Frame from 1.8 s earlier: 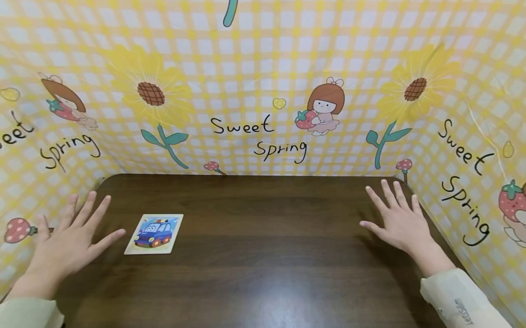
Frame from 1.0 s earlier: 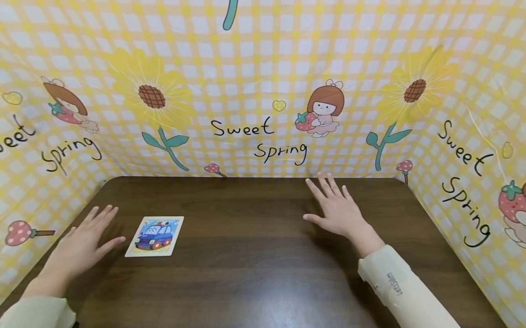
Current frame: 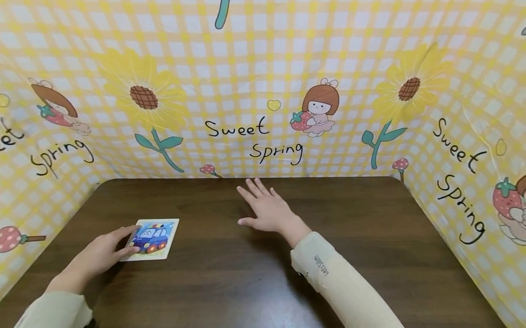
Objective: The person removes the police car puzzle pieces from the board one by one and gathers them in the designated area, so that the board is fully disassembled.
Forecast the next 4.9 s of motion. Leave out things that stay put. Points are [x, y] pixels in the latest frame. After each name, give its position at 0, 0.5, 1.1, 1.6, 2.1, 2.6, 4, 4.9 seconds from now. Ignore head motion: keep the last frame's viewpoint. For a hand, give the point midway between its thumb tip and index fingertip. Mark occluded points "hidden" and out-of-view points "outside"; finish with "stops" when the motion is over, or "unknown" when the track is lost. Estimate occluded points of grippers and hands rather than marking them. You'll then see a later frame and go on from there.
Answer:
police car puzzle board: [151, 240] [154, 240] [169, 241] [185, 242] [202, 241] [222, 243] [263, 264] [277, 283]
blue and yellow corner puzzle piece: [144, 227] [147, 227] [163, 228] [179, 228] [194, 228] [210, 231] [251, 250] [263, 267]
puzzle piece with red siren light: [157, 227] [159, 227] [175, 229] [191, 230] [206, 228] [223, 231] [263, 249] [276, 266]
light blue corner puzzle piece: [168, 227] [171, 227] [185, 230] hidden hidden hidden [276, 250] [290, 266]
dark blue puzzle piece with car eye: [141, 239] [143, 239] [159, 239] [174, 239] [190, 240] [209, 242] [251, 263] [263, 282]
left hand: [134, 237] [137, 239] [152, 239] [169, 239] [182, 241] [198, 248] [238, 262] [249, 282]

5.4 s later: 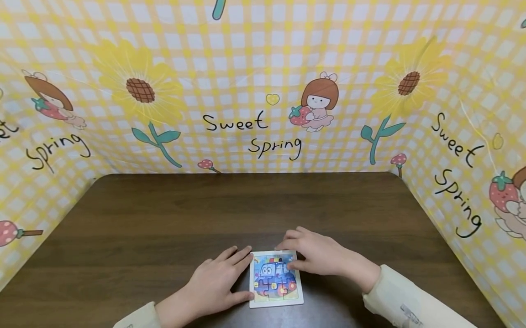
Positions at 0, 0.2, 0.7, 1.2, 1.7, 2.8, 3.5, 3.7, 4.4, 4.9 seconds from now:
blue and yellow corner puzzle piece: [261, 261] [261, 261] [261, 261] [261, 263] [261, 263] [260, 259] [275, 247] [281, 243] [311, 243] [316, 244]
right hand: [271, 259] [262, 258] [254, 263] [254, 263] [253, 263] [251, 255] [267, 242] [274, 238] [302, 238] [309, 239]

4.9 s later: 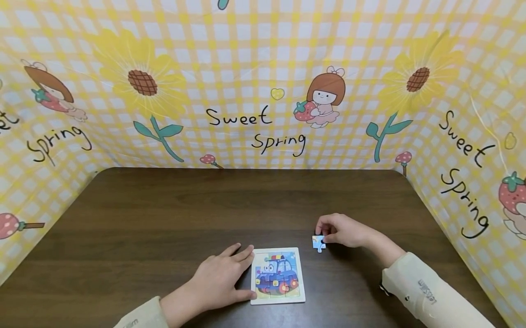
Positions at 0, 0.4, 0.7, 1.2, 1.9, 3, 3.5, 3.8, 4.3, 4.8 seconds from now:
puzzle piece with red siren light: [276, 258] [276, 258] [276, 258] [276, 258] [276, 257] [275, 256] [282, 248] [293, 244] [320, 235] [338, 238]
right hand: [311, 237] [306, 232] [287, 237] [261, 254] [261, 262] [264, 253] [269, 246] [280, 241] [307, 232] [325, 236]

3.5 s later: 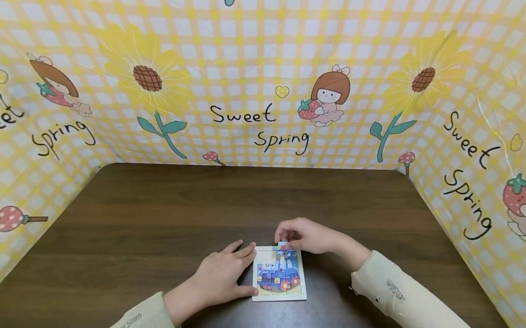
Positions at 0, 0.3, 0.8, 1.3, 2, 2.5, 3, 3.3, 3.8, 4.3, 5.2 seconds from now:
puzzle piece with red siren light: [284, 246] [295, 242] [322, 234] [340, 237] [342, 242] stops
right hand: [271, 244] [282, 239] [309, 231] [327, 235] [331, 235] [321, 233] [290, 247] [280, 254] [281, 262] [280, 263] [278, 252]

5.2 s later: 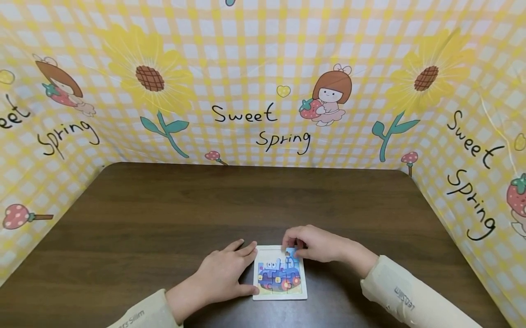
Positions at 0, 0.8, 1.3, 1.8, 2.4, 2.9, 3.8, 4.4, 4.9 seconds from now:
light blue corner puzzle piece: [292, 252] [303, 244] [325, 234] [350, 229] [365, 238] [367, 243] stops
right hand: [279, 252] [291, 239] [311, 227] [335, 224] [350, 232] [352, 235] [301, 236] [264, 258] [264, 264]

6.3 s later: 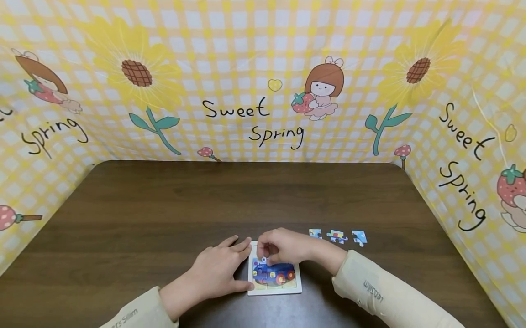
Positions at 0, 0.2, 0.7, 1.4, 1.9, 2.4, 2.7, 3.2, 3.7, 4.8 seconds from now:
dark blue puzzle piece with car eye: [261, 263] [260, 264] [261, 263] [278, 257] [304, 252] [320, 251] [320, 254] [321, 256] [321, 257] hidden
right hand: [255, 260] [254, 260] [255, 259] [270, 252] [297, 247] [315, 247] [315, 249] [314, 247] [306, 237] [267, 256]

